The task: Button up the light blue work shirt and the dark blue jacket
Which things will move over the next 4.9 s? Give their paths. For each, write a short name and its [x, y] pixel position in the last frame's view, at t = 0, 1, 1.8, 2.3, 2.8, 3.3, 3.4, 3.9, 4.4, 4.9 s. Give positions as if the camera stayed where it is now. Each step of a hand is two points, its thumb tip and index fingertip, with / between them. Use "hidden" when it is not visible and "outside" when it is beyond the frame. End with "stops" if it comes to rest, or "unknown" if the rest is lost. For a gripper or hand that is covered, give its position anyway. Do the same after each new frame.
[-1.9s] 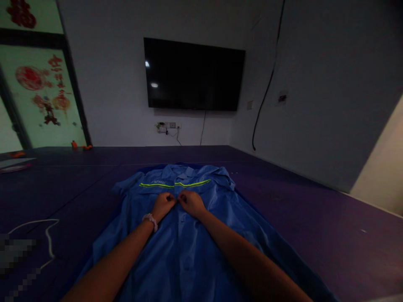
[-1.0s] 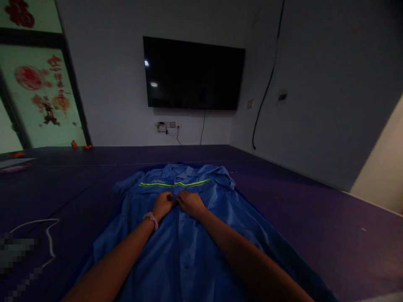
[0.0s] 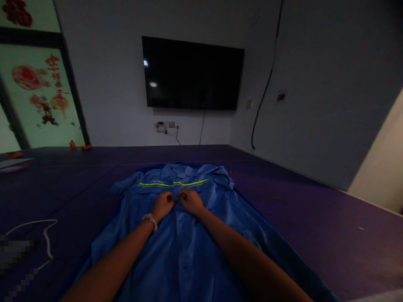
left hand: [176, 200]/[173, 203] [175, 199]/[174, 202] [174, 198]/[174, 202] [175, 197]/[174, 202] [175, 199]/[174, 202] [171, 221]/[177, 221] [175, 221]/[180, 222] [181, 228]/[183, 227] [177, 228]/[180, 229] [178, 225]/[178, 227]
right hand: [182, 199]/[177, 197] [179, 201]/[177, 197] [177, 202]/[177, 198] [178, 202]/[176, 198] [179, 204]/[178, 198] [173, 230]/[185, 231] [173, 228]/[184, 231] [186, 225]/[185, 227] [183, 221]/[182, 224] [185, 223]/[181, 223]

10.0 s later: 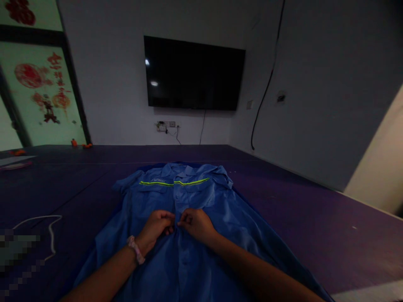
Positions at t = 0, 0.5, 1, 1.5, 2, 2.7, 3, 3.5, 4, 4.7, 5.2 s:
left hand: [172, 224]/[177, 219] [174, 222]/[177, 220] [180, 218]/[178, 222] [180, 217]/[177, 221] [176, 219]/[176, 220] [177, 219]/[176, 216] [177, 219]/[176, 216] [180, 217]/[176, 218] [179, 217]/[176, 218] [175, 220]/[177, 216] [174, 225]/[178, 223]

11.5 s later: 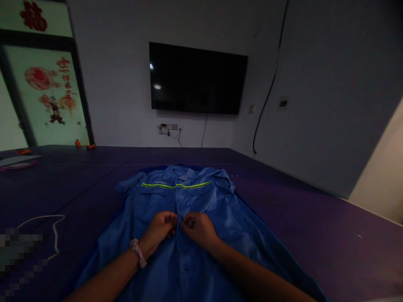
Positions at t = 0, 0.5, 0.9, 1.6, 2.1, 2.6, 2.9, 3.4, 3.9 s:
left hand: [175, 225]/[180, 221] [179, 218]/[180, 224] [185, 219]/[178, 230] [183, 217]/[173, 230] [184, 218]/[175, 230] [185, 217]/[175, 230] stops

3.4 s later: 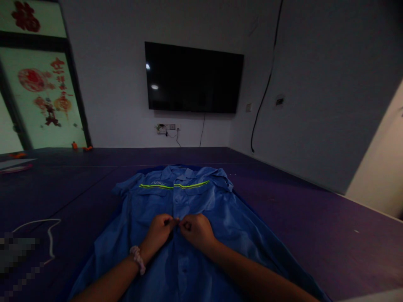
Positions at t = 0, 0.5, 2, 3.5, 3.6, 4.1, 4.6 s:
left hand: [181, 215]/[172, 229] [180, 215]/[172, 230] [179, 214]/[171, 230] [178, 214]/[172, 228] [178, 214]/[172, 228] [179, 218]/[173, 229] [174, 222]/[173, 228]
right hand: [182, 226]/[180, 230] [182, 226]/[180, 230] [181, 226]/[180, 228] [178, 227]/[178, 221] stops

